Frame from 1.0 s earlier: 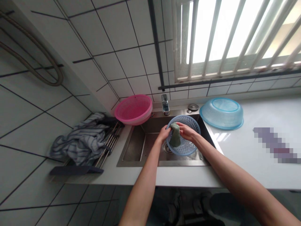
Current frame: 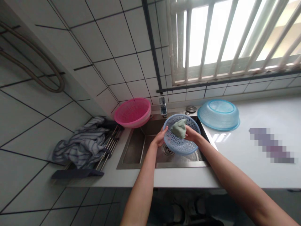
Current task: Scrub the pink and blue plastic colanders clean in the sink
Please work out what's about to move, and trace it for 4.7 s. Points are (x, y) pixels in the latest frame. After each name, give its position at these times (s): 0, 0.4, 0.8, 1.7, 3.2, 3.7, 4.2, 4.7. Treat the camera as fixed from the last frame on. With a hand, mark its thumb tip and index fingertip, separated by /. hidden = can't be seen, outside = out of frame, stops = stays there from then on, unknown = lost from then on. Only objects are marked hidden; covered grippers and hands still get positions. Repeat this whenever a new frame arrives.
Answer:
blue perforated plastic colander: (182, 134) (181, 136) (178, 139) (181, 139) (183, 135) stops
green scouring cloth: (179, 129) (167, 134) (168, 133) (168, 139) (172, 127) stops
right hand: (176, 130)/(179, 133) (166, 134)/(166, 134) (168, 133)/(167, 132) (167, 134)/(166, 132) (170, 126)/(172, 127) (171, 126)/(172, 126) (170, 126)/(171, 126) (173, 125)/(173, 126)

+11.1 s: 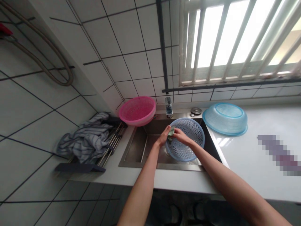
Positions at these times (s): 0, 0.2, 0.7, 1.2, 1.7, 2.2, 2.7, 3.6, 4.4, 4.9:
green scouring cloth: (171, 133) (180, 126) (181, 126) (181, 125) (178, 125) (177, 126) (176, 127) (173, 130) (167, 136) (168, 136)
right hand: (171, 134)/(171, 134) (177, 126)/(177, 126) (177, 124)/(177, 125) (177, 123)/(177, 123) (176, 126)/(175, 126) (175, 127)/(175, 127) (175, 128)/(174, 127) (173, 132)/(171, 131) (167, 139)/(167, 139) (168, 140)/(168, 140)

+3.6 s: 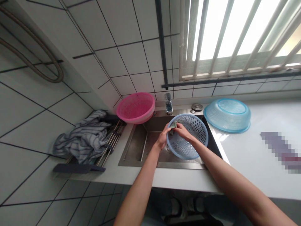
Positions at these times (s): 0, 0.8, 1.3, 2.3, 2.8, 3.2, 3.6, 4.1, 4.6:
green scouring cloth: (173, 127) (167, 134) (168, 134) (176, 125) (174, 126) (171, 130) (169, 134) (169, 137) (168, 137)
left hand: (171, 127)/(173, 123) (166, 124)/(169, 124) (167, 124)/(170, 125) (171, 124)/(174, 124) (171, 125)/(173, 125) (169, 125)/(173, 125) (168, 125)/(171, 126) (171, 127)/(170, 123) (171, 126)/(173, 126)
right hand: (173, 129)/(171, 128) (167, 136)/(167, 137) (169, 138)/(168, 138) (176, 126)/(174, 126) (174, 126)/(173, 127) (171, 131)/(170, 131) (168, 136)/(168, 135) (169, 138)/(168, 136) (168, 139)/(168, 139)

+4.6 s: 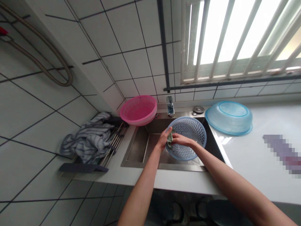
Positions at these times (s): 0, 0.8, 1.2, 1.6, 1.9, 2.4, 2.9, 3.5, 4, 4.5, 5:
green scouring cloth: (170, 139) (175, 131) (170, 134) (172, 133) (175, 131) (170, 136) (171, 135) (176, 129) (175, 129) (174, 133) (173, 134)
right hand: (170, 141)/(169, 141) (174, 129)/(173, 130) (169, 136)/(169, 136) (172, 135)/(171, 135) (173, 131)/(173, 131) (170, 137)/(169, 137) (170, 136)/(170, 136) (176, 130)/(174, 130) (174, 130)/(173, 130) (173, 134)/(172, 134) (172, 137)/(170, 136)

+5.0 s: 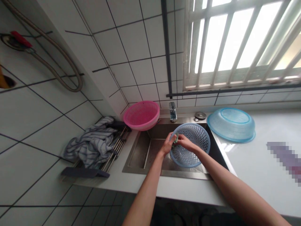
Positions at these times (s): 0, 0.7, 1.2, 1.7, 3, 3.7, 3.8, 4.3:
green scouring cloth: (176, 139) (177, 137) (174, 145) (174, 142) (180, 134) (179, 136) (176, 141) (176, 142)
right hand: (175, 142)/(173, 141) (176, 138)/(175, 138) (175, 147)/(174, 146) (173, 144)/(173, 143) (180, 133)/(179, 133) (178, 137)/(178, 137) (175, 143)/(175, 143) (176, 144)/(176, 143)

